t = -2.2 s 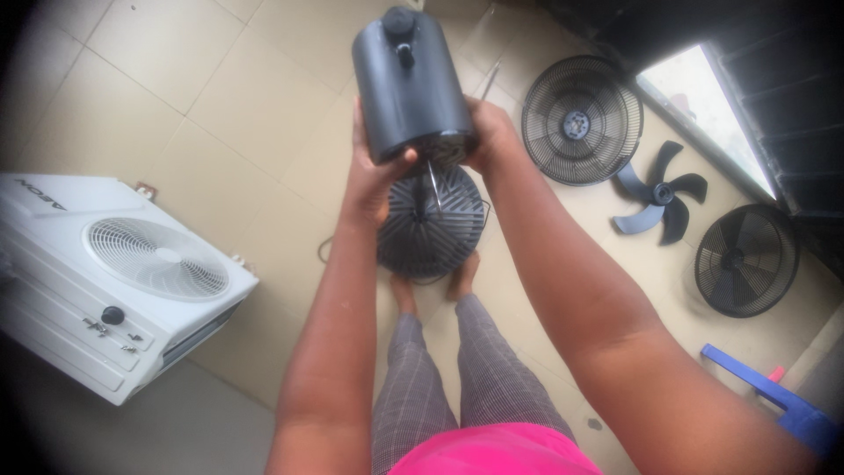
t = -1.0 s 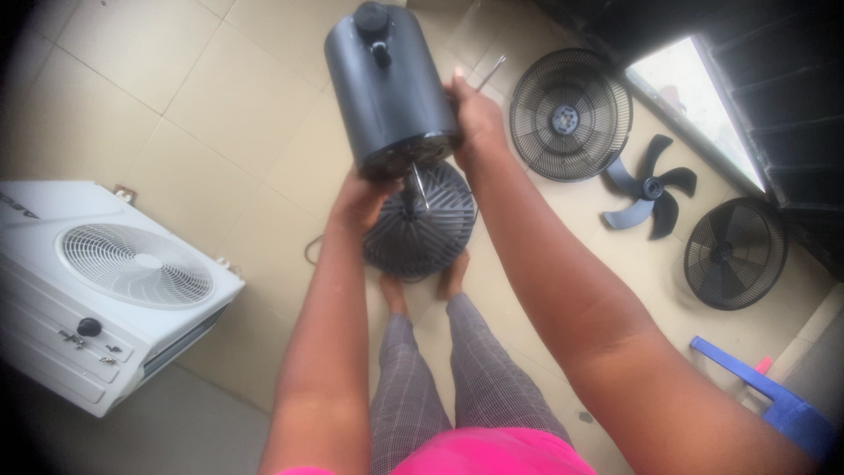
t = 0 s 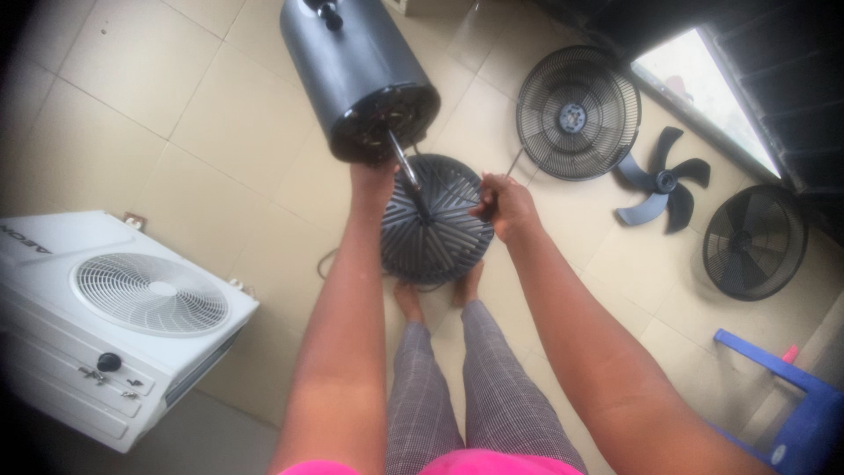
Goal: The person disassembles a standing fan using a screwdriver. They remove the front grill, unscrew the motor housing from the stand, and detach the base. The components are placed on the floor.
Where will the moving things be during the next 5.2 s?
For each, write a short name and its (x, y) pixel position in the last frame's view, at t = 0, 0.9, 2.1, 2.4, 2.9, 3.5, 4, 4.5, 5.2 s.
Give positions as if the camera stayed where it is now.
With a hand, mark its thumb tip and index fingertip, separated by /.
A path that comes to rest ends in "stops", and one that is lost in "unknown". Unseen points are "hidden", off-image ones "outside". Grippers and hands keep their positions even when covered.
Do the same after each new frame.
dark fan motor housing: (359, 74) (401, 35) (417, 21) (401, 29) (330, 31) (325, 39) (354, 49) (356, 75) (369, 83)
black-handled screwdriver: (501, 185) (494, 170) (573, 140) (555, 153) (554, 173) (545, 181) (465, 145) (455, 127) (456, 127)
fan stand with round black base: (430, 218) (464, 201) (577, 277) (588, 268) (583, 235) (581, 231) (585, 256) (550, 280) (518, 308)
left hand: (396, 148)/(394, 144) (426, 79)/(424, 81) (462, 84)/(444, 75) (451, 95)/(438, 85) (399, 80)/(392, 67) (387, 88)/(368, 61) (405, 108)/(390, 76) (389, 114)/(380, 87) (389, 118)/(389, 89)
right hand: (484, 174)/(486, 182) (487, 166)/(478, 163) (560, 137)/(557, 146) (547, 145)/(536, 159) (547, 165)/(537, 175) (540, 176)/(526, 182) (468, 158)/(457, 158) (462, 132)/(446, 116) (463, 136)/(451, 121)

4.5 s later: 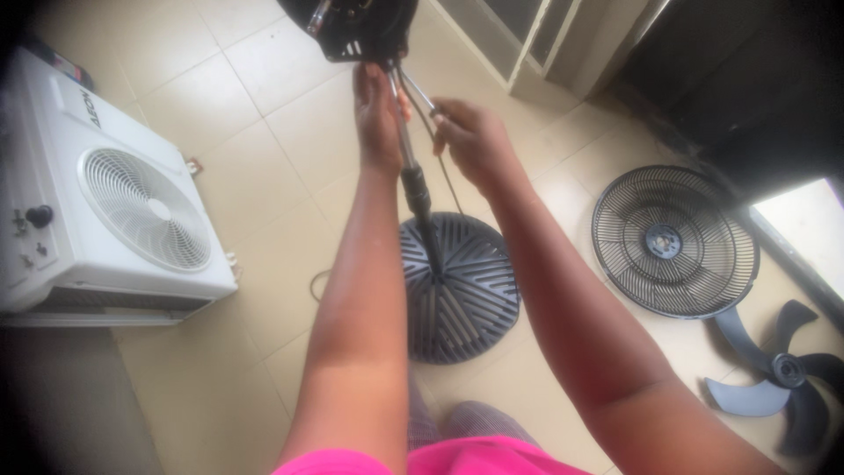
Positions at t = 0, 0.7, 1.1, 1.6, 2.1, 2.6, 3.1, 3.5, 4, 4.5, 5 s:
dark fan motor housing: (353, 21) (365, 37) (378, 39) (377, 43) (378, 48) (382, 47) (381, 42) (370, 41) (381, 46) (387, 55) (384, 56)
black-handled screwdriver: (434, 112) (425, 98) (428, 104) (417, 92) (429, 91) (433, 101) (437, 115) (433, 97) (437, 101) (437, 97) (431, 101)
fan stand with round black base: (439, 273) (417, 283) (414, 290) (413, 288) (420, 283) (420, 284) (420, 278) (423, 279) (421, 282) stops
left hand: (370, 70)/(380, 53) (369, 74)/(390, 61) (378, 77)/(393, 63) (379, 80)/(392, 66) (382, 80)/(390, 62) (388, 83)/(396, 67) (386, 84)/(395, 66) (382, 84)/(387, 63) (387, 78)/(397, 60) stops
right hand: (437, 117)/(431, 101) (428, 106)/(426, 94) (429, 111)/(425, 102) (431, 97)/(432, 103) (429, 99)/(449, 107) (442, 109)/(440, 111) (448, 105)/(431, 131) (430, 95)/(439, 116) (430, 109)/(449, 117) (431, 97)/(451, 111) (440, 116)/(431, 93)

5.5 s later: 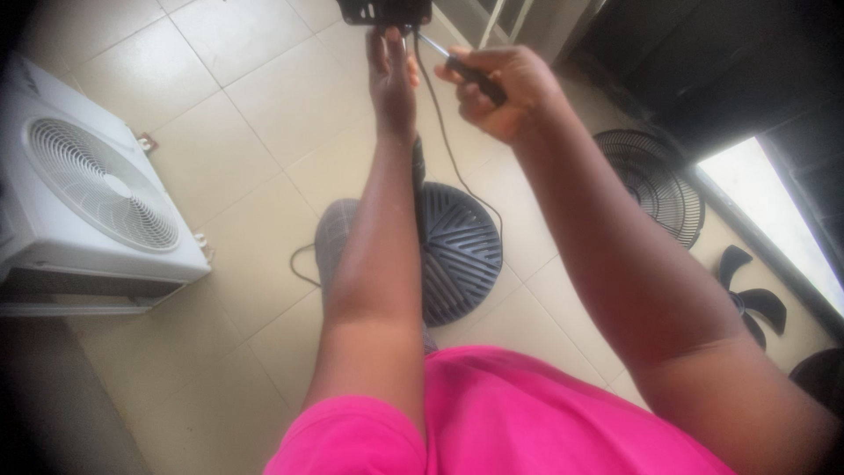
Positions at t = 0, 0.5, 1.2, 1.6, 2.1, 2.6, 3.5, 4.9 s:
dark fan motor housing: (385, 11) (375, 11) (377, 15) (368, 15) (355, 11) (345, 11) (347, 17) (334, 17)
black-handled screwdriver: (454, 62) (446, 54) (445, 62) (440, 65) (436, 57) (424, 50) (421, 58) (470, 83)
left hand: (391, 35)/(394, 19) (385, 36)/(388, 18) (386, 34)/(388, 17) (378, 39)/(379, 17) (369, 36)/(372, 20) (359, 31)/(362, 14) (358, 38)/(362, 20) (347, 39)/(353, 19)
right hand: (465, 53)/(450, 55) (438, 54)/(445, 64) (453, 58)/(445, 51) (449, 46)/(427, 78) (447, 51)/(435, 49) (423, 51)/(435, 53) (422, 57)/(424, 67) (452, 97)/(454, 98)

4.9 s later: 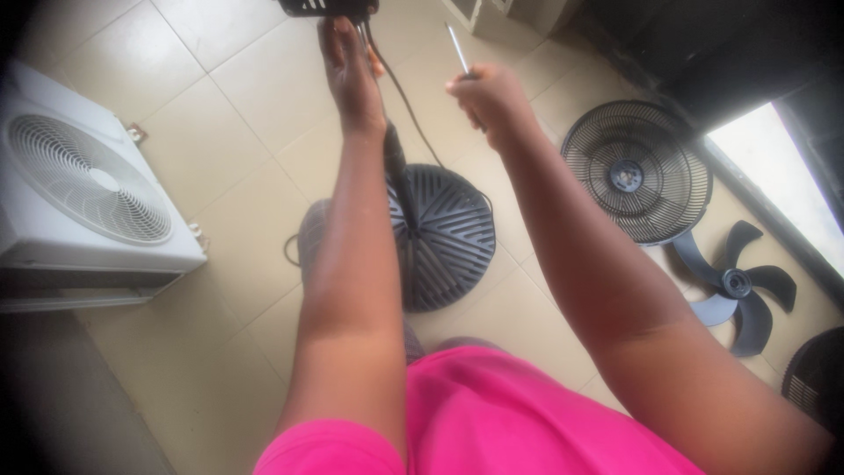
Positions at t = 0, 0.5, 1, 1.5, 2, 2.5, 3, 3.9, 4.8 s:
dark fan motor housing: (330, 7) outside outside outside outside outside outside outside (659, 121)
black-handled screwdriver: (468, 74) (461, 39) (443, 75) (445, 75) (447, 74) (445, 64) (454, 71) (588, 114) (617, 197)
fan stand with round black base: (414, 230) (426, 239) (423, 237) (415, 250) (411, 233) (399, 224) (407, 209) stops
left hand: (341, 29)/(349, 9) (364, 51)/(374, 25) (400, 70)/(410, 59) (404, 60)/(411, 60) (403, 64)/(402, 43) (403, 44)/(402, 38) (417, 64)/(411, 39) (542, 89)/(545, 47) (492, 230)/(483, 206)
right hand: (450, 88)/(452, 90) (430, 42)/(433, 35) (417, 36)/(413, 26) (426, 27)/(417, 14) (432, 27)/(418, 3) (430, 12)/outside (437, 35)/(432, 0) (650, 75)/(614, 44) (649, 178)/(639, 161)

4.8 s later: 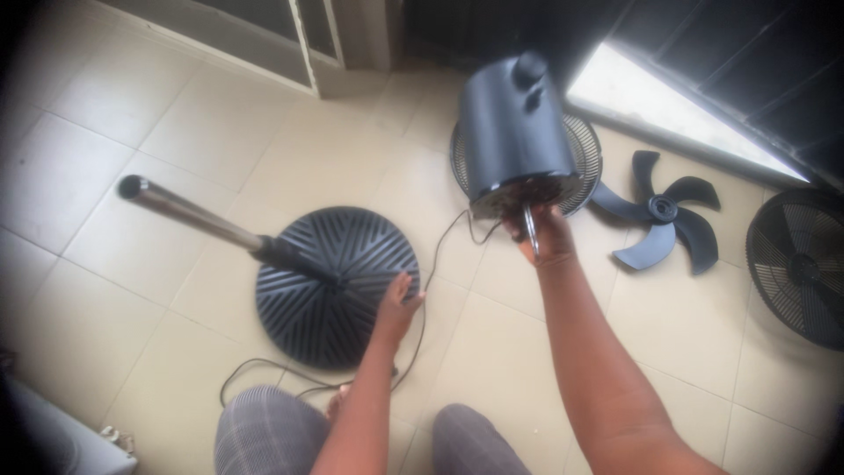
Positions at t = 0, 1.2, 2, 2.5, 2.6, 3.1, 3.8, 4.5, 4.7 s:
dark fan motor housing: (518, 136) (479, 170) (491, 152) (495, 147) (494, 147) (493, 156) (495, 166) stops
black-handled screwdriver: (518, 230) (521, 193) (525, 178) (524, 171) (524, 171) (531, 182) (496, 202) (444, 218) (453, 211)
fan stand with round black base: (332, 280) (332, 280) (332, 280) (332, 280) (332, 280) (332, 280) (332, 280) (354, 265) (326, 265)
left hand: (424, 296)/(406, 272) (485, 176)/(453, 172) (492, 163)/(461, 165) (487, 162)/(473, 154) (488, 162)/(473, 154) (461, 218)/(449, 219) (404, 229)/(380, 241) (368, 214)/(363, 219) (338, 216)/(331, 220)
right hand: (537, 203)/(522, 178) (508, 190)/(505, 165) (512, 175)/(516, 150) (512, 174)/(518, 146) (512, 176)/(518, 148) (524, 187)/(525, 155) (493, 214)/(488, 190) (447, 222)/(437, 209) (444, 222)/(440, 215)

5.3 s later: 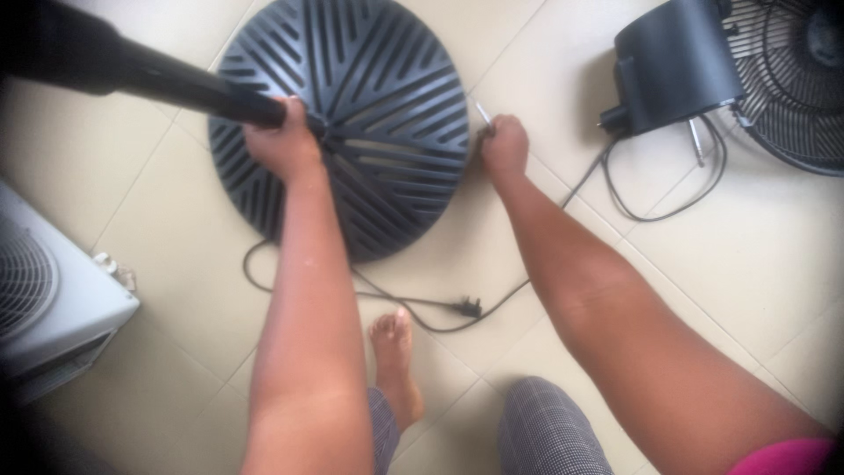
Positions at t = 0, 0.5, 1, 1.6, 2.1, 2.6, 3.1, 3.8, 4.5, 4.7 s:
black-handled screwdriver: (488, 123) (483, 125) (492, 166) (336, 347) outside outside outside outside outside outside
fan stand with round black base: (320, 129) (311, 145) outside stops
left hand: (292, 98)/(279, 101) (294, 101)/(282, 105) (345, 181)/(335, 185) (298, 346)/(301, 320) outside/(14, 426) outside outside outside outside outside
right hand: (491, 132)/(492, 133) (484, 132)/(487, 129) (471, 173)/(477, 176) (294, 358)/(311, 351) outside outside outside outside outside outside

